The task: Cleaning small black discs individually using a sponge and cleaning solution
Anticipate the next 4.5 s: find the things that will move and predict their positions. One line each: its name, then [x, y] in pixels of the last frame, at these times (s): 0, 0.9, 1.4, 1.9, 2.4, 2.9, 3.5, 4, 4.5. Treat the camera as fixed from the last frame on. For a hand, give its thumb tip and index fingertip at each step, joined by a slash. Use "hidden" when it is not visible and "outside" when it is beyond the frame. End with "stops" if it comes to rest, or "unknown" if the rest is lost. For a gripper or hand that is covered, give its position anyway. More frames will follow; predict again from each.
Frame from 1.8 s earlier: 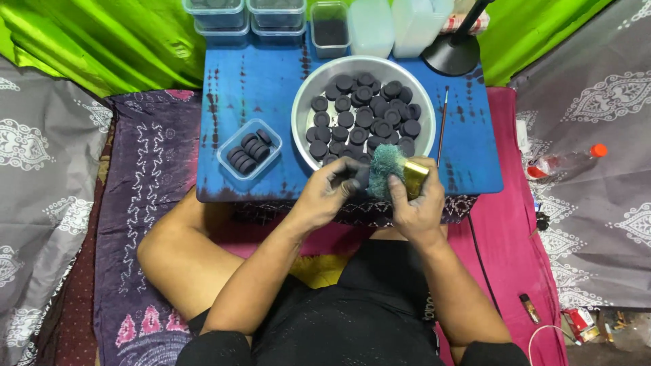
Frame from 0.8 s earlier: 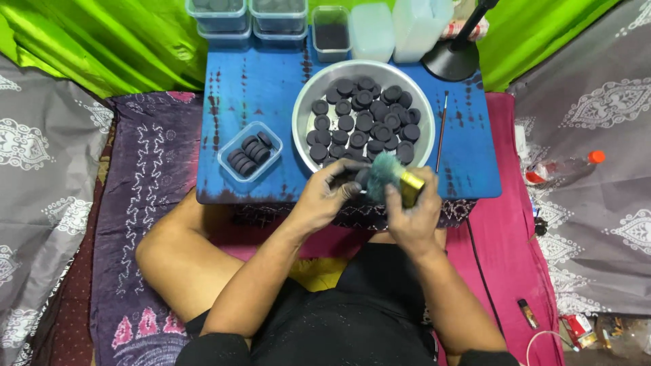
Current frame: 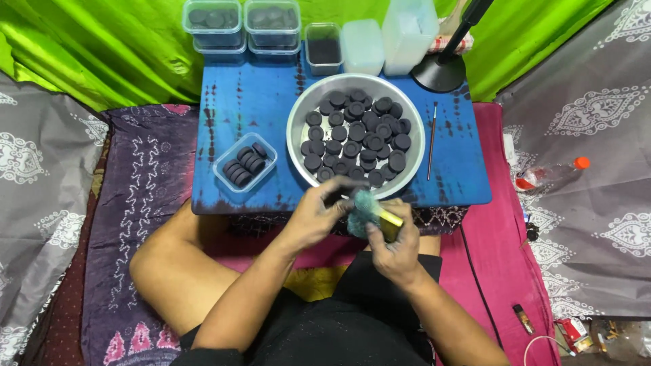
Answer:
green and yellow scouring sponge: [372, 217] [390, 204] [380, 218] [390, 230] [389, 202] [389, 198] [391, 199] [397, 190] [395, 195]
small black disc: [349, 200] [358, 200] [356, 201] [368, 211] [363, 194] [369, 184] [375, 178] stops
left hand: [361, 199]/[365, 181] [359, 202]/[367, 192] [357, 205]/[366, 186] [371, 216]/[374, 198] [369, 207]/[369, 180] [372, 194]/[376, 170] [378, 185]/[384, 164] [381, 188]/[383, 169] [382, 191]/[382, 172]
right hand: [370, 222]/[381, 213] [386, 209]/[401, 201] [379, 219]/[384, 207] [384, 235]/[390, 215] [380, 204]/[386, 188] [381, 200]/[385, 187] [380, 199]/[386, 187] [389, 188]/[395, 179] [385, 195]/[391, 185]

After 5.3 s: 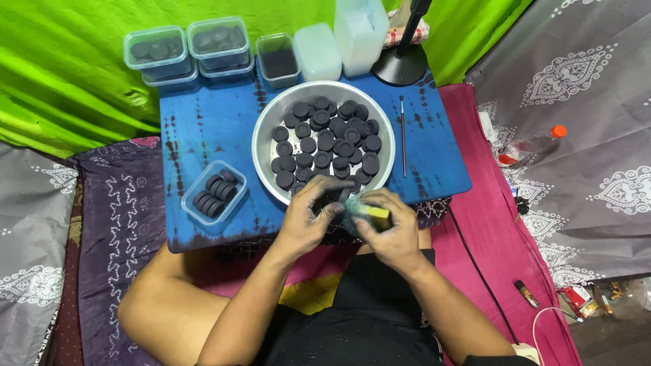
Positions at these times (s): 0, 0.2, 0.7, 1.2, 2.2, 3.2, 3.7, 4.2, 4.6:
green and yellow scouring sponge: [364, 212] [361, 208] [393, 187] [373, 179] [384, 187] [375, 192] [369, 197] [381, 190] [365, 207]
small black disc: [343, 196] [339, 195] [322, 178] [334, 189] [343, 193] [333, 190] [332, 186] [340, 190] [335, 184]
left hand: [347, 202]/[351, 183] [344, 202]/[346, 180] [316, 183]/[324, 163] [337, 189]/[337, 175] [349, 201]/[342, 182] [340, 195]/[333, 176] [342, 190]/[336, 172] [347, 194]/[340, 176] [341, 187]/[336, 170]
right hand: [355, 216]/[358, 203] [353, 212]/[358, 201] [386, 184]/[393, 167] [368, 182]/[377, 161] [383, 184]/[393, 168] [372, 192]/[386, 177] [364, 198]/[376, 183] [378, 189]/[392, 175] [358, 210]/[371, 192]

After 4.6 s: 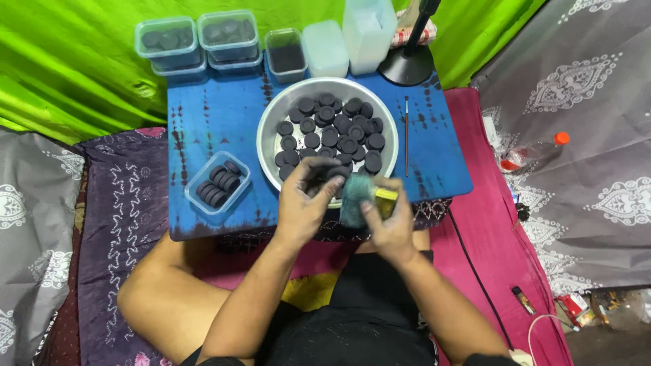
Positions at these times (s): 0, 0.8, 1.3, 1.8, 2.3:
green and yellow scouring sponge: [366, 200] [390, 183] [370, 199] [378, 194] [373, 205]
small black disc: [338, 175] [351, 180] [343, 172] [345, 189] [341, 194]
left hand: [344, 178]/[339, 161] [353, 186]/[346, 167] [350, 176]/[344, 157] [353, 194]/[355, 178] [348, 200]/[356, 179]
right hand: [360, 204]/[374, 186] [389, 184]/[403, 169] [366, 199]/[378, 184] [377, 193]/[388, 176] [370, 209]/[382, 195]

